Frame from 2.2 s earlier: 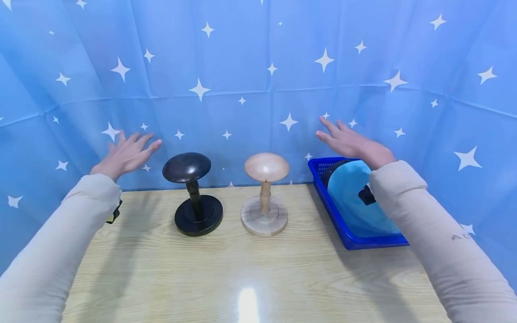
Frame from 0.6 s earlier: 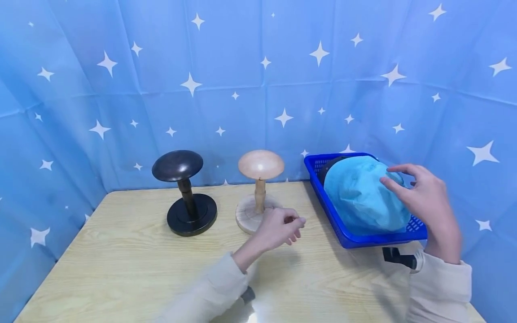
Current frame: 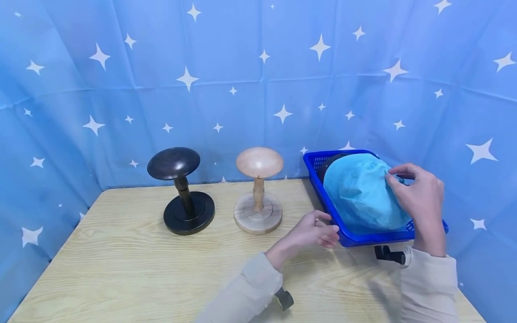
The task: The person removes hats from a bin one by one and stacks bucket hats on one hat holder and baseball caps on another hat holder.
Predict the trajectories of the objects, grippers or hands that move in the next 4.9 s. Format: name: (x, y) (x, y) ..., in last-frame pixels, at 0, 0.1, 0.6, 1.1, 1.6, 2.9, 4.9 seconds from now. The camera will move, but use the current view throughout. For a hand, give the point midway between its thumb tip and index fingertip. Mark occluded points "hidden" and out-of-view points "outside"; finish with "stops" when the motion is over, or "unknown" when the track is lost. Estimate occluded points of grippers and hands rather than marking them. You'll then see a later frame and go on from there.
right hand: (397, 172) (398, 172) (403, 166) (401, 160) (403, 159) unknown

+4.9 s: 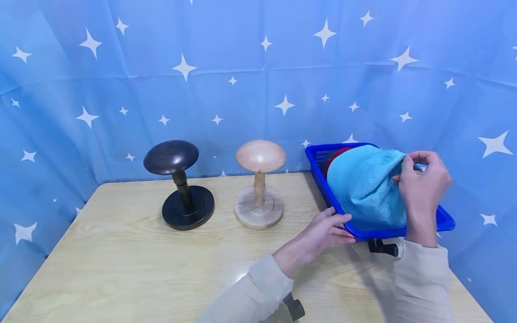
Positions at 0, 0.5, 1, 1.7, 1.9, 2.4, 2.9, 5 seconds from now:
light blue bucket hat: (369, 186) (376, 185) (391, 173) (399, 153) (397, 153) (379, 182) (383, 183) (406, 176)
orange bucket hat: hidden hidden (374, 222) (384, 214) (384, 215) (385, 202) (387, 190) (387, 190)
left hand: (349, 213) (348, 212) (350, 214) (350, 214) (349, 213) (345, 207) (347, 204) (342, 196)
right hand: (420, 154) (429, 158) (441, 118) (460, 88) (455, 90) (417, 139) (443, 169) (468, 161)

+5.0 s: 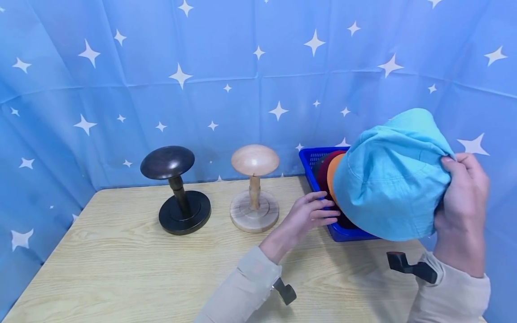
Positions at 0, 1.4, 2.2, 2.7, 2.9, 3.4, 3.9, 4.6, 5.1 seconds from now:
light blue bucket hat: (393, 176) (361, 170) (274, 161) (256, 168) (257, 174) (257, 178) (255, 183) stops
left hand: (334, 197) (318, 186) (240, 175) (224, 179) (223, 181) (226, 184) (224, 187) stops

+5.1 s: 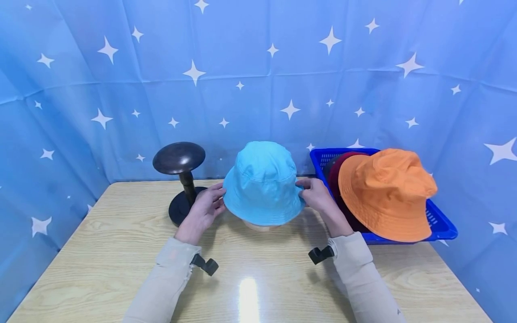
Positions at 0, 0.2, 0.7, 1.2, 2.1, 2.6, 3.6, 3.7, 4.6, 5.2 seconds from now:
orange bucket hat: (389, 194) (389, 194) (389, 194) (389, 194) (389, 194) (386, 193) (404, 178) (403, 174) (382, 187) (382, 194)
left hand: (230, 186) (230, 187) (228, 185) (230, 185) (323, 209) (344, 214) (348, 216) (349, 215) (344, 210) (344, 209)
right hand: (306, 188) (305, 187) (307, 182) (330, 167) (404, 176) (407, 180) (452, 155) (453, 152) (405, 174) (398, 187)

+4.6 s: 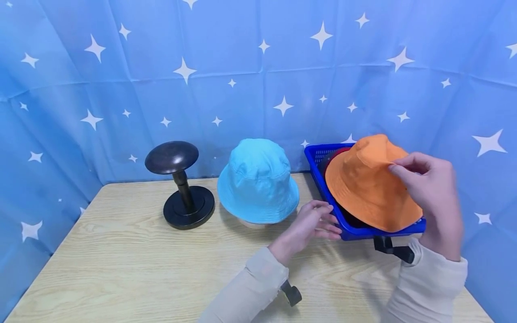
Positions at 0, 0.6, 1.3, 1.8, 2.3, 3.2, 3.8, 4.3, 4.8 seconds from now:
orange bucket hat: (374, 182) (374, 189) (374, 189) (374, 189) (379, 184) (371, 161) (314, 152) (266, 155) (259, 162)
left hand: (338, 206) (338, 204) (342, 206) (339, 205) (336, 193) (322, 171) (266, 163) (225, 160) (223, 164)
right hand: (396, 168) (390, 182) (442, 164) (429, 181) unknown

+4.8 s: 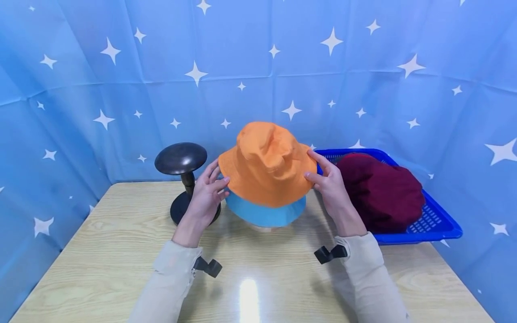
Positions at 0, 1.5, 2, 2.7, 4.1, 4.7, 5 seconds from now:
orange bucket hat: (267, 165) (266, 171) (266, 174) stops
left hand: (231, 166) (234, 172) (236, 177) (240, 182) (231, 180) (226, 181) (239, 183)
right hand: (314, 161) (306, 177) (302, 183) (300, 185) (304, 189) (320, 176) (352, 165)

